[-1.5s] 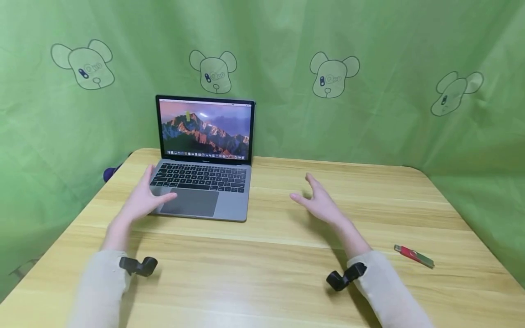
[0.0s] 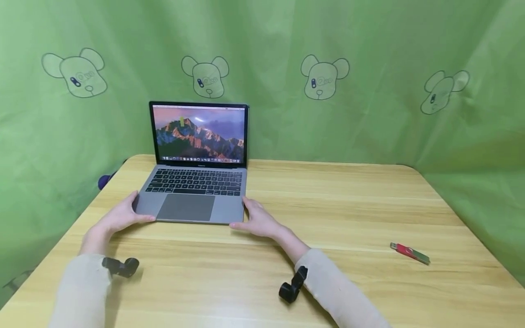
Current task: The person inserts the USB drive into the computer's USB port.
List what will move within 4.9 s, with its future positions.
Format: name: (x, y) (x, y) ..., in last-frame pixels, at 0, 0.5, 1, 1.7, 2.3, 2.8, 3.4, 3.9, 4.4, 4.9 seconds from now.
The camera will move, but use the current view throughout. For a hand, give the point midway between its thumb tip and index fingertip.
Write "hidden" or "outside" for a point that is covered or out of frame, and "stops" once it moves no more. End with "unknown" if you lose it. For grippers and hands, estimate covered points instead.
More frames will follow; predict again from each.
red and silver USB drive: (410, 253) (410, 253) (410, 253) (410, 253) (410, 253) (410, 253) (410, 253) (410, 253) (410, 253) (350, 237)

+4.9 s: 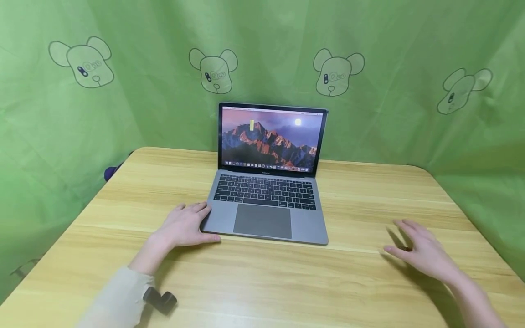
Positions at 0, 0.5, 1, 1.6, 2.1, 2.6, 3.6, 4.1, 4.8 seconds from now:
red and silver USB drive: (419, 256) (418, 255) (420, 255) (406, 239) (375, 209) (353, 198) (336, 196) (335, 194) (333, 193)
right hand: (399, 231) (420, 250) (429, 256) (415, 242) (384, 212) (364, 201) (349, 196) (348, 193) (345, 193)

